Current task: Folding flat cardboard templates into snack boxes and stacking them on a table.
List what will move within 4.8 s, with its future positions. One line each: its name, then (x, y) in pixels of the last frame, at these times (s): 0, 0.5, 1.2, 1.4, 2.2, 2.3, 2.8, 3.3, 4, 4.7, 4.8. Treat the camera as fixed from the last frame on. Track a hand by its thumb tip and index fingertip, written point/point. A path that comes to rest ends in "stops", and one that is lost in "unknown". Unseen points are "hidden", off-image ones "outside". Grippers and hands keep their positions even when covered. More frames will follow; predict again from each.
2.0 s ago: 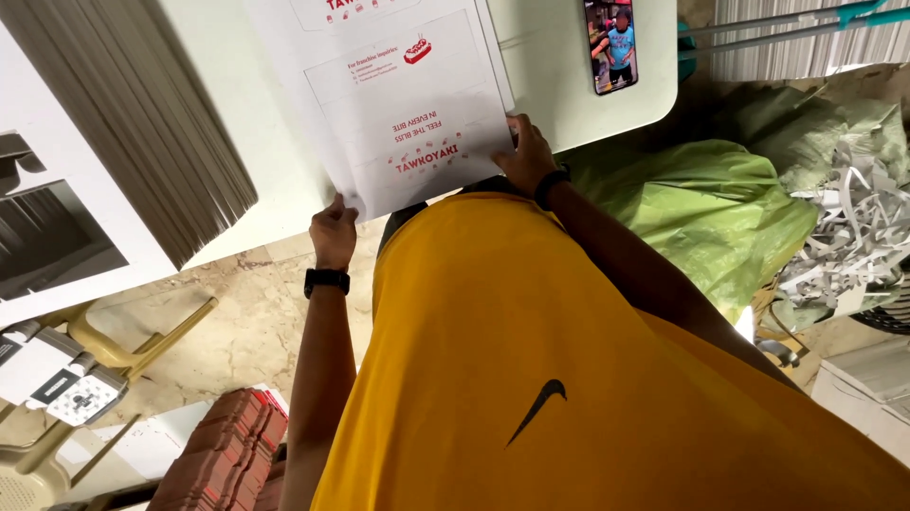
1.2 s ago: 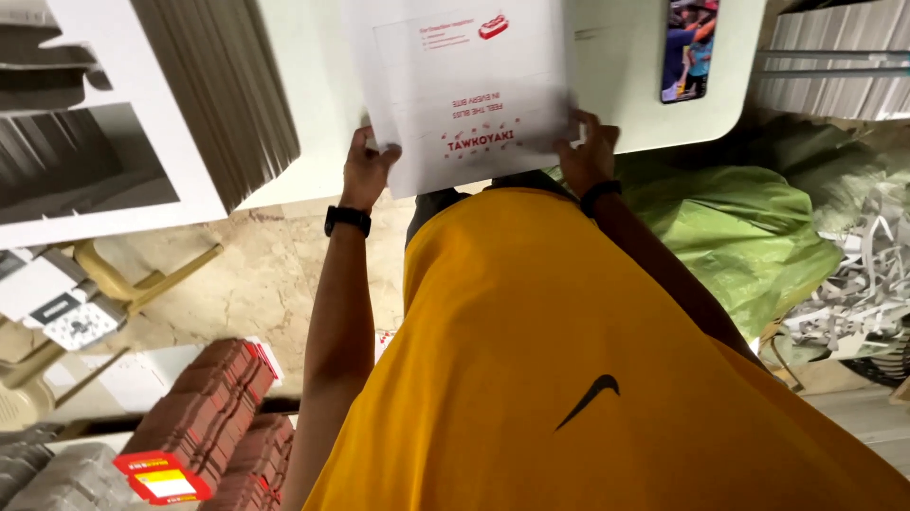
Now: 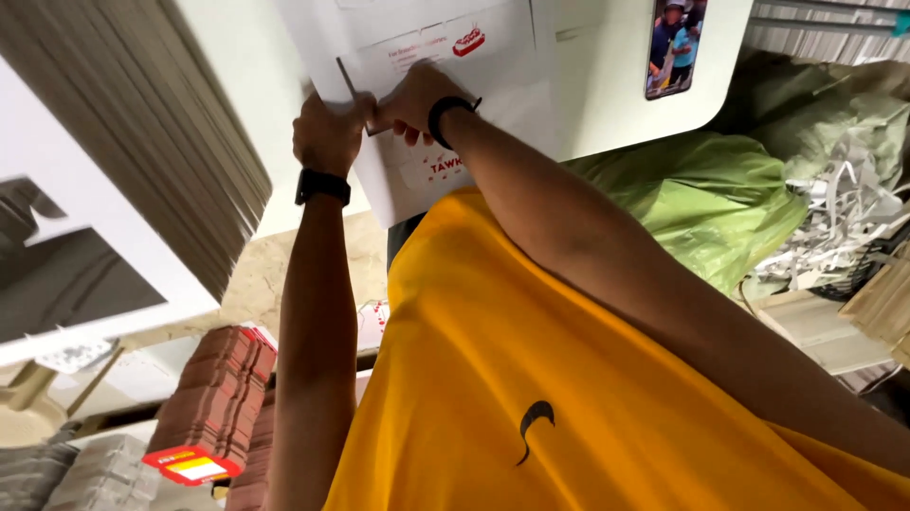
stack of white printed die-cut cardboard sheets: (434, 78) (435, 69) (429, 75) (429, 111) (423, 168) (422, 169) (423, 169) (422, 164) (453, 172) (446, 166) (443, 164)
left hand: (371, 103)/(346, 111) (377, 116)/(345, 124) (363, 115)/(336, 133) (374, 187)/(360, 200) (390, 217)/(387, 208) (406, 211)/(419, 215) (412, 208)/(417, 241) (413, 216)/(421, 230) (413, 231)/(417, 220) (412, 221)/(411, 240) (412, 224)/(409, 230)
right hand: (371, 121)/(396, 135) (381, 107)/(394, 123) (356, 116)/(384, 129) (357, 136)/(378, 143) (421, 202)/(398, 130) (422, 209)/(392, 130) (423, 203)/(392, 122) (423, 182)/(387, 113) (429, 208)/(460, 212) (418, 228)/(447, 229) (420, 225)/(446, 224)

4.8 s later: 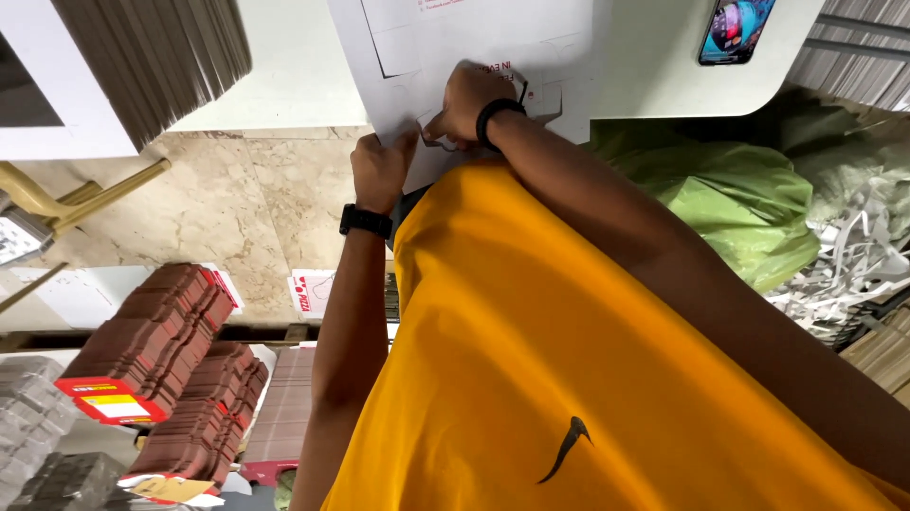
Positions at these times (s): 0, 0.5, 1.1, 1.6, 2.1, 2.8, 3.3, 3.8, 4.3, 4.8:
stack of white printed die-cut cardboard sheets: (466, 64) (461, 46) (463, 51) (465, 60) (464, 47) (463, 55) (457, 42) (459, 38) (457, 52) (452, 53)
left hand: (415, 131)/(409, 145) (421, 126)/(407, 150) (391, 141)/(353, 111) (372, 108)/(370, 122) (386, 108)/(379, 114) (390, 90)/(388, 79) (386, 87)/(368, 106) (388, 90)/(374, 97) (384, 108)/(344, 82) (381, 103)/(360, 116)
right hand: (423, 136)/(455, 140) (428, 128)/(451, 123) (424, 104)/(448, 138) (399, 114)/(435, 132) (407, 101)/(433, 125) (415, 85)/(426, 111) (411, 86)/(426, 109) (409, 94)/(434, 119) (396, 99)/(423, 115) (395, 104)/(420, 121)

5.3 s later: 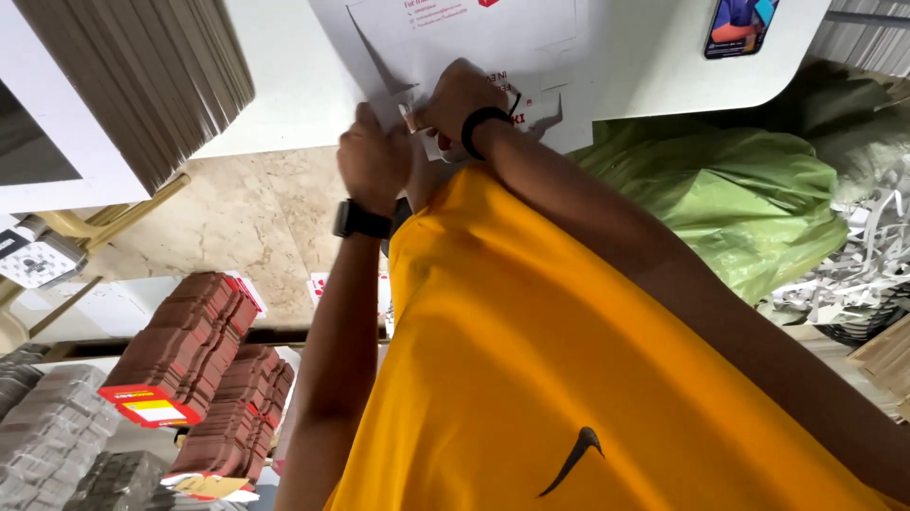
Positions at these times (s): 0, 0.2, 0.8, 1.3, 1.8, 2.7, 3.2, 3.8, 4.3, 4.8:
stack of white printed die-cut cardboard sheets: (455, 64) (457, 61) (466, 58) (462, 45) (456, 52) (464, 77) (458, 63) (463, 80) (467, 65) (463, 73)
left hand: (393, 131)/(380, 124) (400, 106)/(361, 112) (410, 115)/(381, 110) (410, 109)/(388, 122) (395, 116)/(360, 122) (415, 109)/(368, 115) (425, 106)/(377, 114) (394, 114)/(392, 107) (402, 111)/(391, 125) (395, 75)/(382, 85)
right hand: (409, 123)/(430, 137) (413, 108)/(430, 135) (409, 103)/(427, 117) (430, 109)/(430, 119) (420, 109)/(430, 130) (405, 72)/(411, 77) (409, 85)/(425, 106) (412, 134)/(446, 146) (424, 101)/(450, 96) (425, 108)/(442, 139)

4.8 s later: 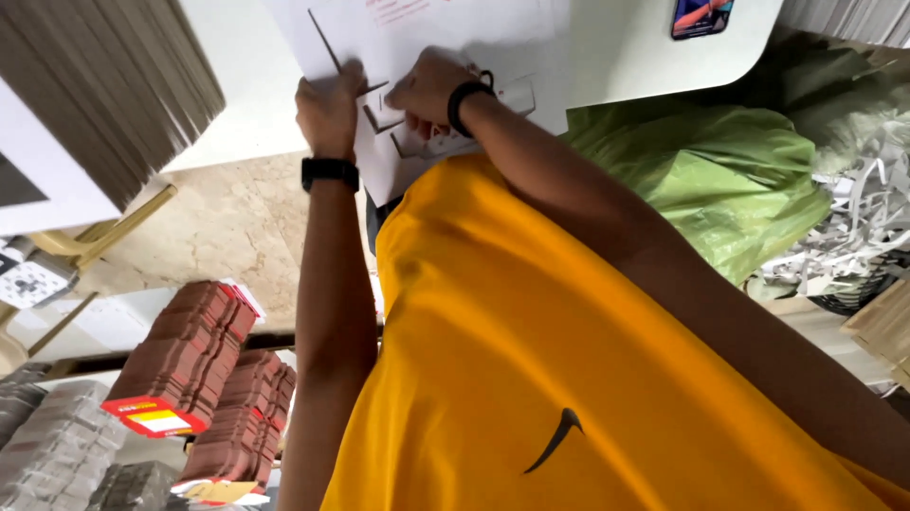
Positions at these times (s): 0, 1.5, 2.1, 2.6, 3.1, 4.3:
stack of white printed die-cut cardboard sheets: (427, 64) (410, 25) outside (428, 63) (420, 50) (413, 53)
left hand: (359, 69)/(348, 81) (367, 91)/(349, 81) (355, 81)/(319, 58) (355, 74)/(323, 71) (372, 57)/(280, 26) (516, 95)/outside
right hand: (390, 102)/(410, 132) (381, 123)/(411, 117) (384, 112)/(409, 113) (402, 92)/(427, 104) (523, 84)/(541, 92) (520, 83)/(530, 74)

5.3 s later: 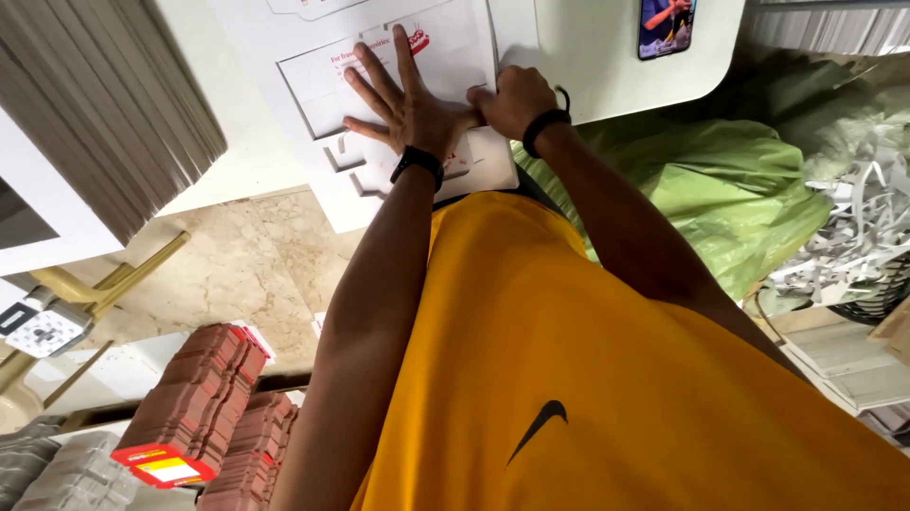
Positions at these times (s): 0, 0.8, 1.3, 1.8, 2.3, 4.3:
stack of white printed die-cut cardboard sheets: (381, 85) (378, 62) (382, 103) (374, 81) outside outside
bundle of white Tawkoyaki box templates: hidden hidden (392, 112) (388, 98) (411, 95) (390, 236)
single silver-backed box template: hidden hidden hidden hidden (513, 176) (690, 407)
left hand: (476, 113)/(393, 31) (489, 114)/(396, 33) (458, 230)/(449, 163) (428, 202)/(431, 176) (397, 159)/(414, 111) (322, 219)/(328, 202)
right hand: (470, 92)/(503, 113) (479, 83)/(478, 98) (503, 134)/(498, 113) (470, 146)/(459, 146) (528, 213)/(542, 197) (762, 367)/(775, 361)

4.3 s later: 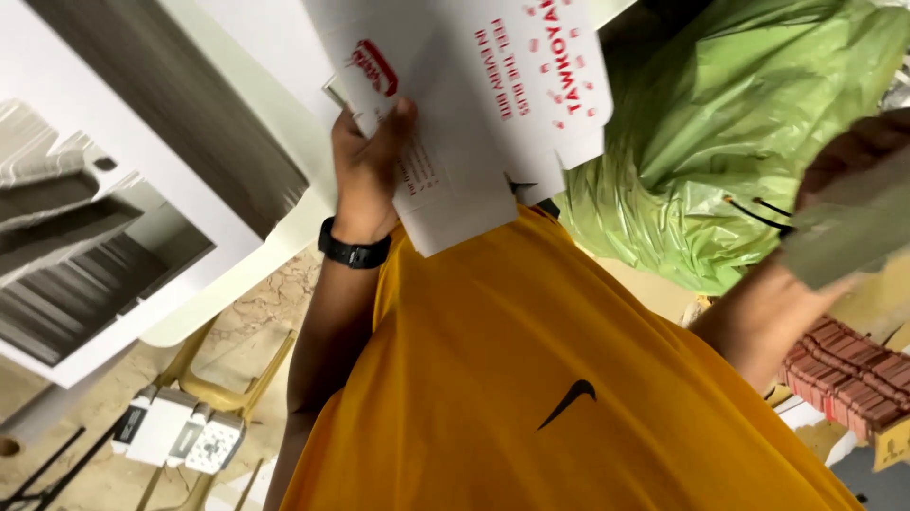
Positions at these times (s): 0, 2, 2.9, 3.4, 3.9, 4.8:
bundle of white Tawkoyaki box templates: (462, 99) (501, 92) (598, 131) (706, 142) (548, 132) outside
single silver-backed box template: (853, 224) hidden (814, 216) (849, 214) (849, 214) hidden
left hand: (406, 102)/(405, 92) (480, 124)/(442, 131) (576, 163)/(554, 138) (647, 162)/(639, 133) (511, 147)/(493, 117) (585, 19)/outside

